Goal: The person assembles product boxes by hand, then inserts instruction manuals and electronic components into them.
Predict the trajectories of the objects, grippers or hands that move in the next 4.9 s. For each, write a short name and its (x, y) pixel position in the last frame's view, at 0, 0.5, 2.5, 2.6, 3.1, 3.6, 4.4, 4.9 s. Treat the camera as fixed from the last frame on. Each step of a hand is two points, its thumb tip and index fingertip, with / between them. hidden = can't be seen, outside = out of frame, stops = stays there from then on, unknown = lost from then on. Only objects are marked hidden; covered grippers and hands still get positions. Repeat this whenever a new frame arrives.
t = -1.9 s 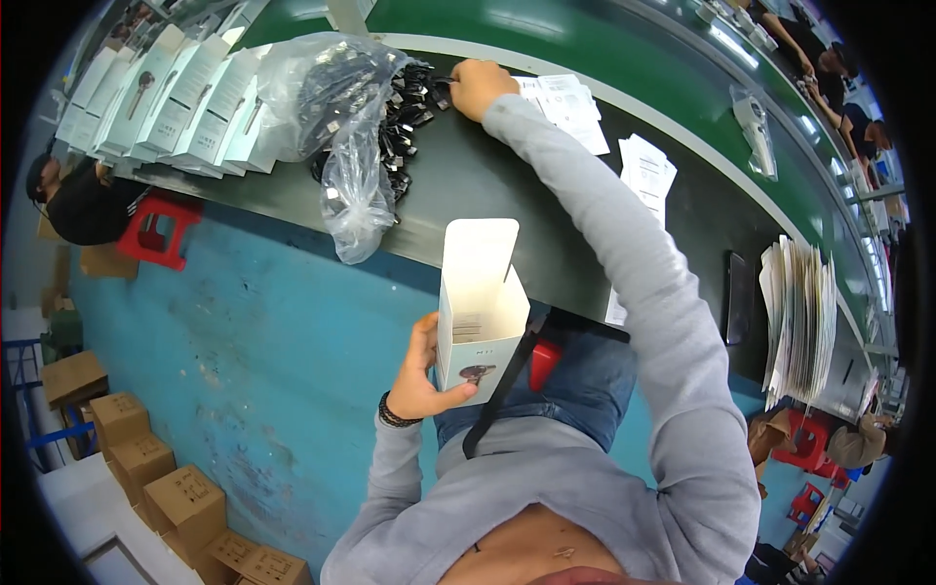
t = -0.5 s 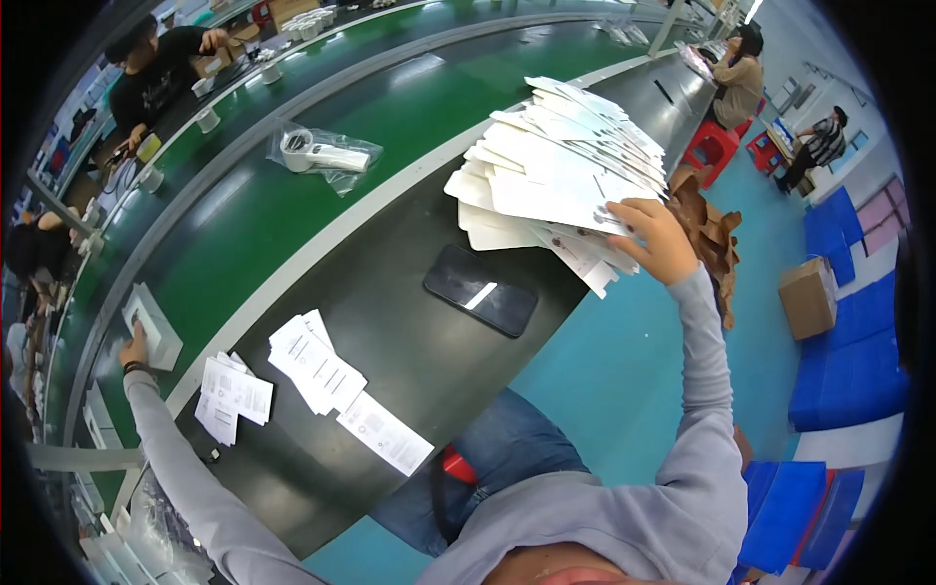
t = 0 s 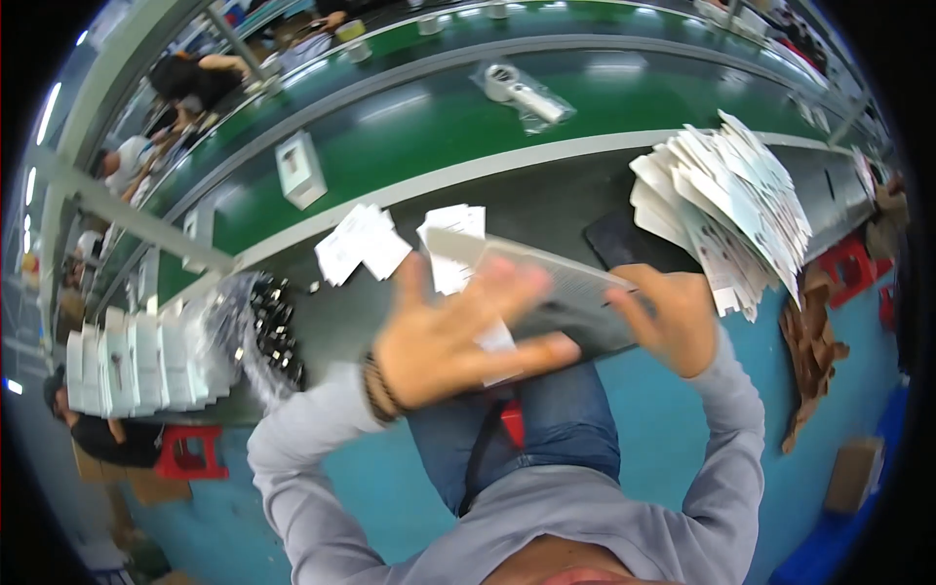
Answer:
pale blue product box: (548, 295) (529, 459) (538, 419) (531, 419) (508, 443) (507, 434) (467, 453) (407, 425)
white instruction leaflet: (494, 344) (494, 344) (494, 344) (494, 344) (494, 344) (494, 344) (494, 344) (518, 346)
left hand: (493, 340)/(530, 309) (520, 484)/(525, 408) (547, 471)/(532, 404) (534, 447)/(526, 406) (521, 434)/(508, 426) (554, 479)/(488, 439) (434, 537)/(416, 454) (449, 487)/(385, 430)
right hand: (622, 305)/(622, 282) (598, 441)/(559, 395) (539, 465)/(545, 384) (540, 460)/(538, 390) (553, 439)/(542, 398) (511, 432)/(504, 400) (525, 395)/(523, 331) (555, 360)/(542, 344)

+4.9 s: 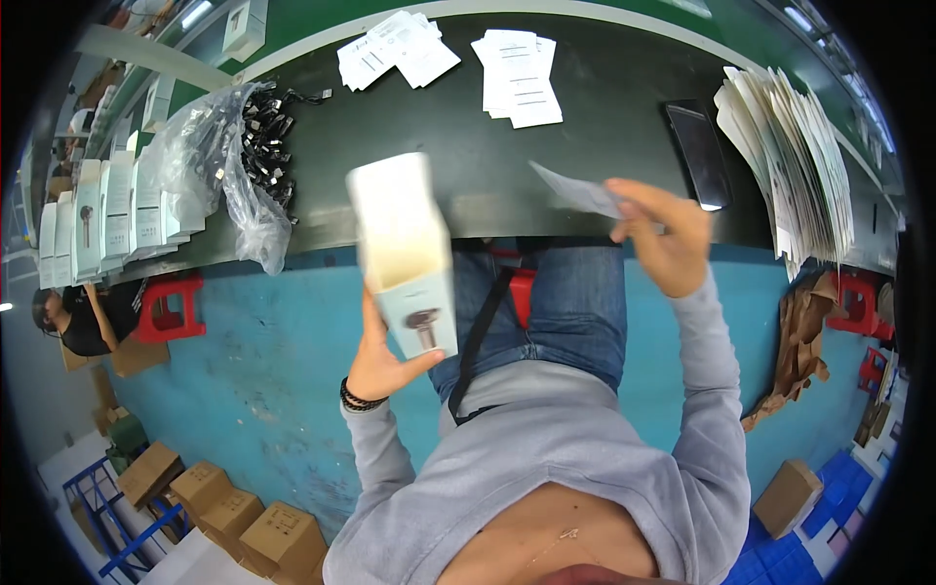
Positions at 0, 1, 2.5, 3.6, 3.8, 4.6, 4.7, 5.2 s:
pale blue product box: (407, 266) (392, 282) (331, 15) (245, 26) stops
pale blue product box: hidden hidden (825, 164) (539, 256) (576, 269) (567, 259) (565, 256) (552, 238)
white instruction leaflet: (578, 192) (377, 289) hidden hidden hidden hidden hidden hidden
left hand: (441, 354)/(376, 271) (408, 345)/(361, 293) (288, 9)/(257, 18) (475, 277)/(528, 154) (557, 338)/(527, 185) (571, 278)/(538, 223) (559, 273)/(540, 231) (578, 324)/(500, 207)
right hand: (615, 224)/(609, 198) (334, 91)/(328, 79) (830, 196)/(845, 181) (598, 320)/(592, 268) (572, 361)/(636, 220) (566, 289)/(596, 239) (574, 278)/(594, 238) (619, 330)/(628, 209)

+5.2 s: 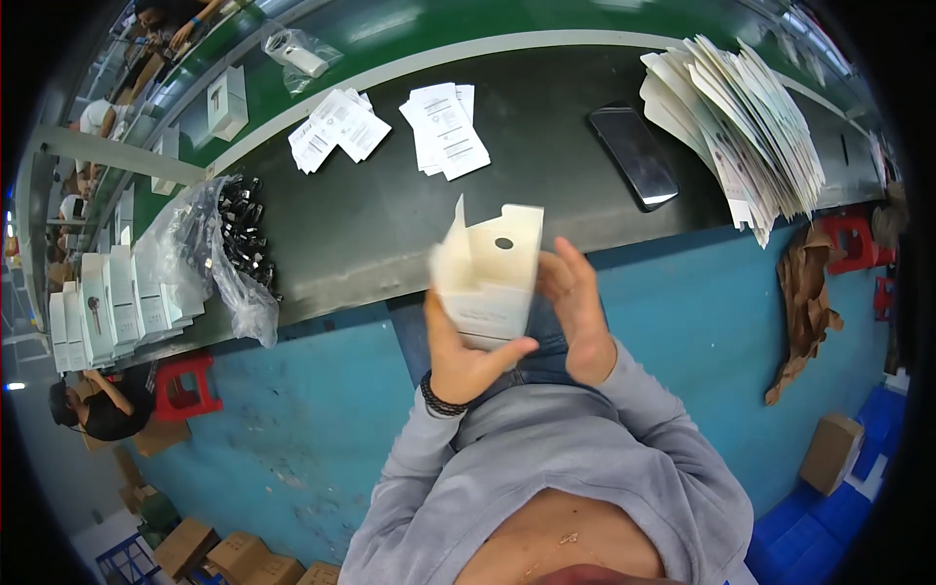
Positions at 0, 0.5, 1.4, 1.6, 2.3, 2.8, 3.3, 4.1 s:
pale blue product box: (490, 278) (500, 312) (499, 331) (515, 330) (491, 339) (474, 387) (378, 336) (374, 310)
left hand: (529, 350)/(440, 260) (518, 356)/(489, 272) (526, 410)/(444, 341) (549, 407)/(490, 339) (530, 426)/(431, 340) (346, 433)/(373, 306) (402, 397)/(381, 356) (400, 363)/(368, 317)
right hand: (560, 349)/(556, 232) (507, 377)/(522, 273) (492, 335)/(500, 299) (508, 332)/(517, 290) (497, 369)/(500, 276) (516, 385)/(467, 341) (399, 145)/(366, 127) (384, 80)/(377, 69)

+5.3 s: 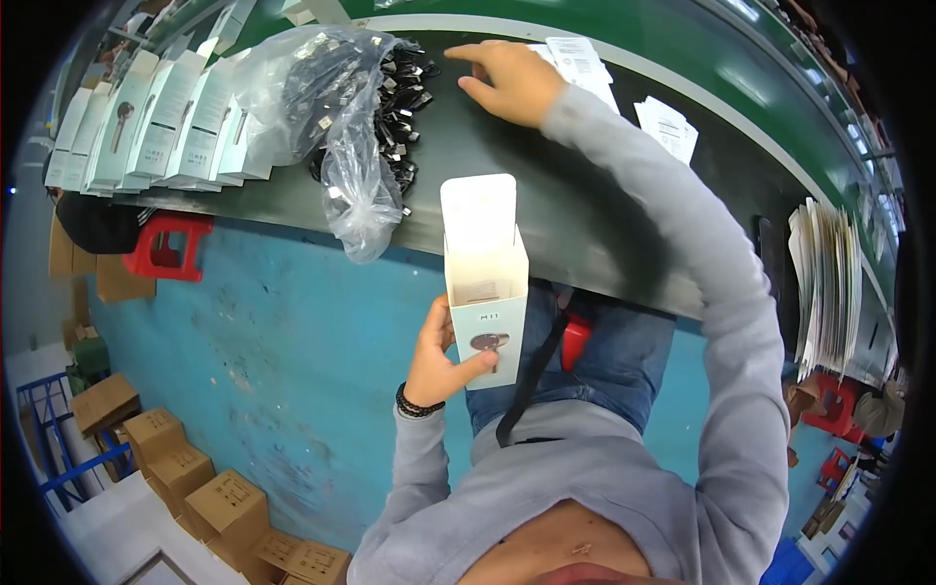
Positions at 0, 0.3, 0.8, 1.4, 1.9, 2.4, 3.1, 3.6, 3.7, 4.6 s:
pale blue product box: (486, 290) (459, 278) (523, 281) (524, 86) outside outside outside stops
pale blue product box: hidden hidden hidden hidden (824, 286) (835, 302) (763, 348) (660, 402) (652, 401) (637, 320)
white instruction leaflet: (483, 292) (461, 285) (508, 292) hidden hidden hidden hidden hidden hidden hidden
black USB cable: hidden (441, 75) (570, 265) hidden hidden hidden hidden hidden hidden hidden
left hand: (499, 358)/(470, 292) (484, 346)/(450, 286) (520, 353)/(481, 280) (501, 105)/(486, 98) outside outside (716, 386)/(767, 402) (624, 464)/(719, 391) (626, 463)/(711, 380) (624, 407)/(638, 308)
right hand: (463, 81)/(451, 59) (457, 71)/(458, 65) (646, 298)/(631, 268) (818, 295)/(830, 267) (832, 340)/(844, 334) (816, 348)/(825, 340) (765, 407)/(785, 357) (710, 416)/(698, 360) (701, 410)/(690, 353) (651, 366)/(641, 306)

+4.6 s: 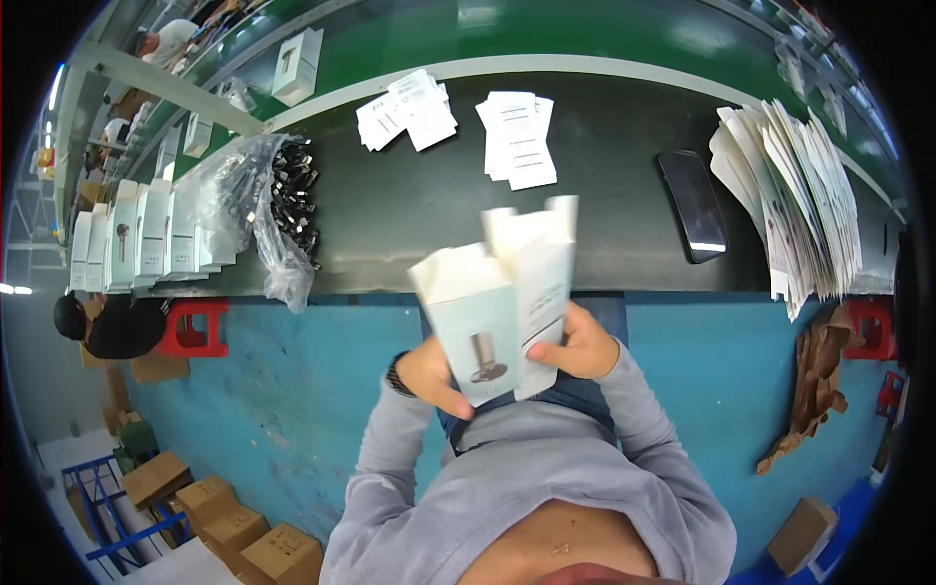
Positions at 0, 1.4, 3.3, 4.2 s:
pale blue product box: (500, 307) (541, 334) (427, 313) (446, 301)
left hand: (481, 390)/(498, 295) (540, 363)/(523, 297) (434, 387)/(416, 303) (448, 361)/(429, 296)
right hand: (535, 348)/(524, 292) (554, 379)/(552, 297) (455, 173)/(422, 146) (490, 102)/(475, 89)

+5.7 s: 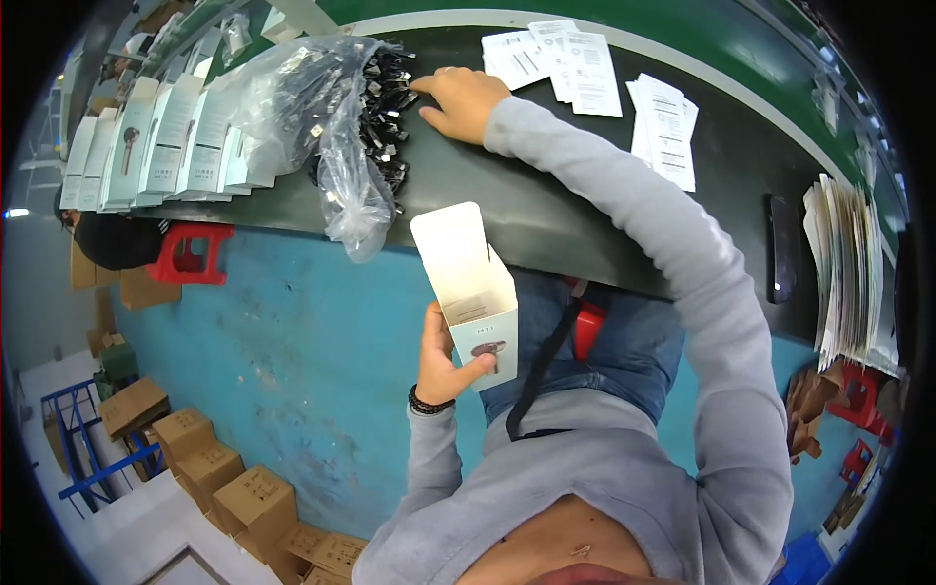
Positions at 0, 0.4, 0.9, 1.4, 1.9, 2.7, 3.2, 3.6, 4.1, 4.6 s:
pale blue product box: (472, 300) (464, 289) (534, 286) outside outside outside stops
pale blue product box: hidden hidden hidden hidden (854, 247) (725, 321) (674, 365) (610, 351) (634, 311) (660, 309)
white instruction leaflet: (471, 307) (463, 299) (519, 299) hidden hidden hidden hidden hidden hidden hidden
black USB cable: (401, 91) (449, 94) (552, 306) hidden hidden hidden hidden hidden hidden hidden
left hand: (493, 355)/(462, 298) (493, 348)/(458, 292) (542, 354)/(503, 274) outside outside (662, 365)/(761, 351) (620, 421)/(696, 316) (590, 400)/(653, 321) (597, 403)/(612, 286) (639, 409)/(643, 305)
right hand: (422, 112)/(419, 93) (473, 100)/(478, 89) (616, 309)/(603, 267) (865, 273)/(878, 255) (845, 305)/(860, 290) (770, 357)/(766, 314) (745, 347)/(701, 328) (675, 348)/(666, 292) (646, 333)/(637, 281) (626, 370)/(692, 254)

